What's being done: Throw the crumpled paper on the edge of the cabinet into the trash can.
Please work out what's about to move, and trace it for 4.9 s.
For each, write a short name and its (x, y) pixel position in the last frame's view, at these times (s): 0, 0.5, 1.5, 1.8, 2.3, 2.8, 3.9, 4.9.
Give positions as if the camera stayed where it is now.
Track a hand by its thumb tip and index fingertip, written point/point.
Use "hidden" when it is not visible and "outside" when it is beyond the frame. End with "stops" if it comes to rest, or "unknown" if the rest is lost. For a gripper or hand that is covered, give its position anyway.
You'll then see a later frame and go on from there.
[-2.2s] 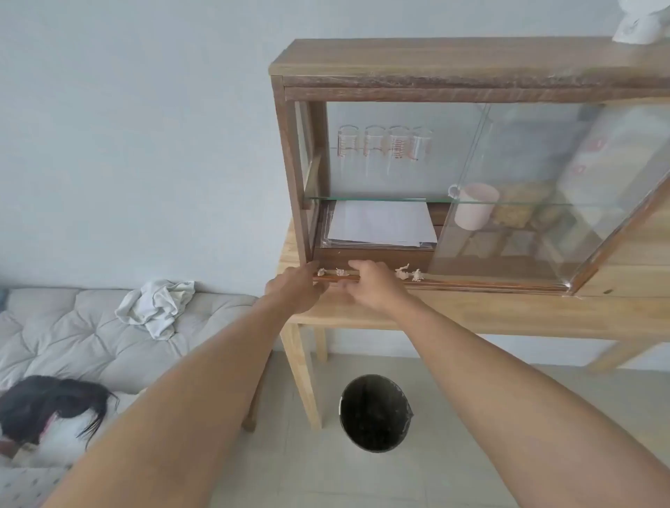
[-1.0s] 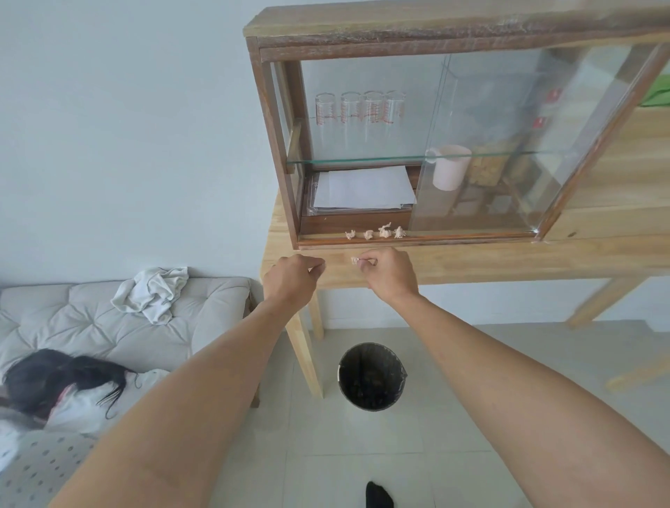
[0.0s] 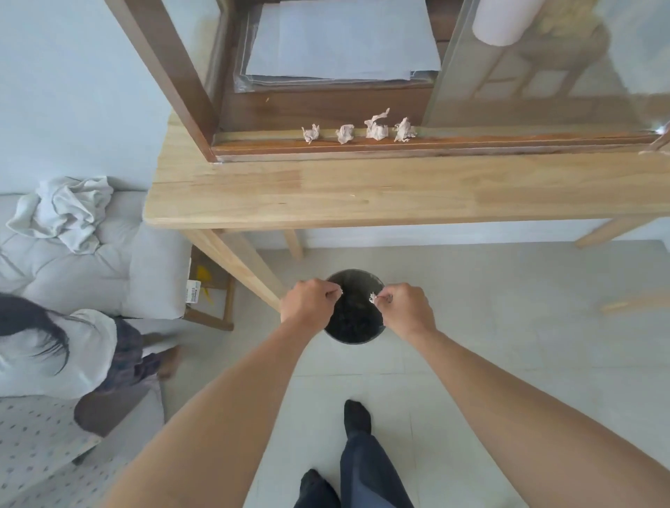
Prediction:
crumpled paper scrap: (338, 292) (339, 304) (339, 323) stops
crumpled paper scrap: (373, 299) (366, 307) (356, 321) stops
crumpled paper scrap: (311, 134) (311, 134) (311, 134) (311, 134) (311, 134) (315, 139) (327, 278) hidden
crumpled paper scrap: (345, 133) (345, 133) (345, 133) (345, 133) (345, 133) (342, 145) (368, 298) hidden
left hand: (327, 289)/(334, 300) (342, 286)/(341, 278) (312, 279)/(302, 246) (301, 227)/(287, 194) (313, 141)/(295, 112) (310, 132)/(307, 125) (325, 275)/(325, 270) (335, 273)/(330, 258)
right hand: (384, 299)/(378, 309) (378, 294)/(378, 289) (376, 271)/(386, 253) (368, 220)/(378, 201) (344, 130)/(350, 107) (350, 144)/(342, 153) (373, 293)/(367, 299) (386, 280)/(389, 273)

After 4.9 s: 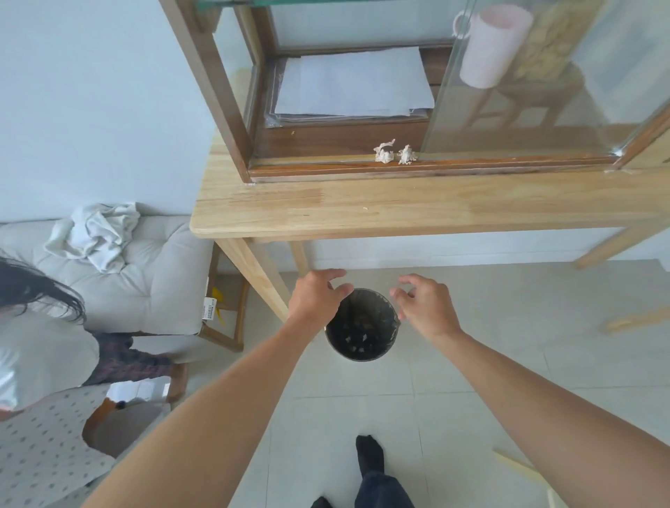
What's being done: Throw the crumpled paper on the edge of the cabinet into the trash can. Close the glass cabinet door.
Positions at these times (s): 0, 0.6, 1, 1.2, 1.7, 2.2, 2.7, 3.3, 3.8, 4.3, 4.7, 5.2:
crumpled paper scrap with tail: (384, 154) (384, 154) (384, 154) (384, 154) (386, 156) (361, 209) (347, 271) (356, 295) hidden hidden hidden hidden
crumpled paper scrap: (406, 155) (406, 155) (406, 155) (406, 155) (405, 157) (413, 192) (400, 270) (384, 294) hidden hidden hidden hidden
sliding glass cabinet door: (560, 58) (560, 58) (560, 58) (560, 58) (560, 58) (560, 58) (560, 58) (560, 58) (560, 58) (560, 58) (560, 58) (603, 14)
left hand: (347, 281)/(342, 269) (340, 241)/(333, 219) (351, 177)/(343, 156) (371, 162)/(362, 140) (384, 156)/(383, 150) (367, 199)/(360, 199) (349, 269)/(345, 265) (353, 288)/(346, 273) (350, 278)/(340, 257) (297, 236)/(286, 207) (245, 149)/(210, 107) (280, 138)/(166, 33)
right hand: (394, 288)/(396, 282) (396, 243)/(398, 232) (402, 177)/(403, 167) (397, 156)/(403, 141) (410, 158)/(406, 153) (414, 195)/(409, 199) (400, 274)/(398, 273) (389, 291)/(393, 282) (399, 276)/(405, 261) (416, 234)/(425, 210) (444, 132)/(457, 103) (516, 78)/outside

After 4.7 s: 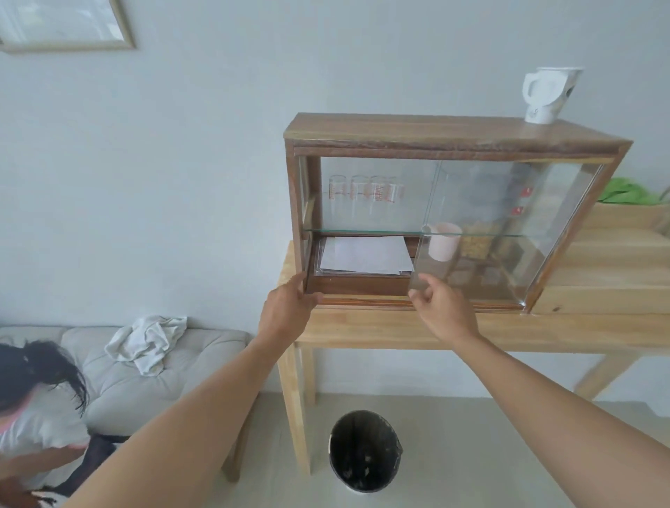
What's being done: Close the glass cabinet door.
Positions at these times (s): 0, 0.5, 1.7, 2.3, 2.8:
sliding glass cabinet door: (490, 233) (492, 230) (436, 229) (425, 229) (376, 225)
left hand: (317, 291)/(300, 270) (332, 286)/(291, 242) (323, 295)/(291, 246) stops
right hand: (414, 289)/(420, 275) (448, 266)/(446, 220) (395, 258)/(389, 214) (385, 262)/(378, 214) (342, 258)/(331, 212)

